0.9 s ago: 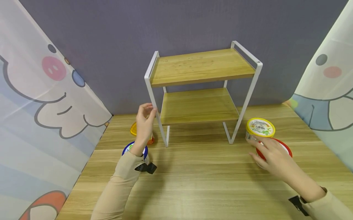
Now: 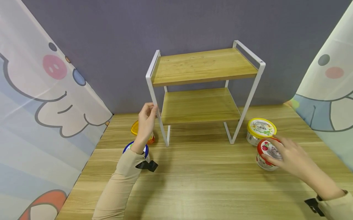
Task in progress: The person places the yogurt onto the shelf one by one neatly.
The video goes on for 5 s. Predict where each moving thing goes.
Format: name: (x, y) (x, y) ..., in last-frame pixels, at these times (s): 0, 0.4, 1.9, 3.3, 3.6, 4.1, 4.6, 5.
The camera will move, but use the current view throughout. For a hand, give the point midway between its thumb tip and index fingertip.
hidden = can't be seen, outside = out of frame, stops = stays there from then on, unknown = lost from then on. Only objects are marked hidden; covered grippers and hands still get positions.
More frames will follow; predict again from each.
red-lidded yogurt tub: (271, 155) (271, 155) (269, 155) (251, 143) (245, 140) (236, 134) (226, 126) (216, 118)
right hand: (270, 152) (270, 152) (267, 153) (249, 142) (243, 139) (231, 135) (220, 126) (211, 117)

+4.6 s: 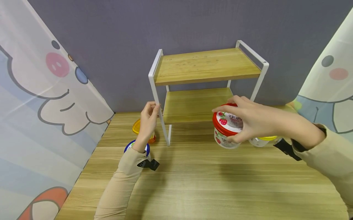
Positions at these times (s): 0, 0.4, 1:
red-lidded yogurt tub: (229, 126) (219, 118) (205, 100)
right hand: (223, 126) (213, 117) (196, 94)

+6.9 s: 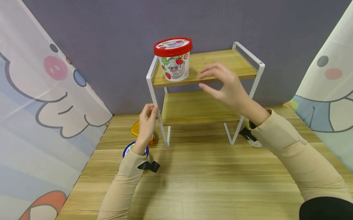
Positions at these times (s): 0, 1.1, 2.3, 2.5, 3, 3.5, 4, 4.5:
right hand: (200, 81) (247, 114) (273, 122) (272, 123) (269, 125) (264, 127) stops

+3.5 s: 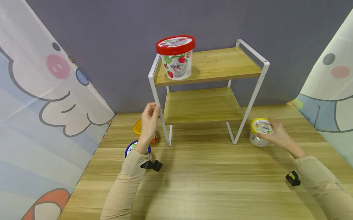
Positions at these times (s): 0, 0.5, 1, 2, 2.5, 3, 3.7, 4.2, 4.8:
yellow-lidded yogurt tub: (261, 132) (261, 132) (262, 132) (263, 131) (263, 132) (259, 130) (250, 122) (248, 112) (244, 87)
right hand: (267, 127) (267, 127) (268, 127) (270, 125) (269, 128) (265, 124) (254, 115) (251, 103) (247, 70)

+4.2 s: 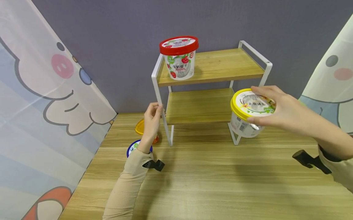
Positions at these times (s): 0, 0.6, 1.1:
yellow-lidded yogurt tub: (250, 112) (247, 88) (245, 72)
right hand: (254, 103) (250, 71) (250, 50)

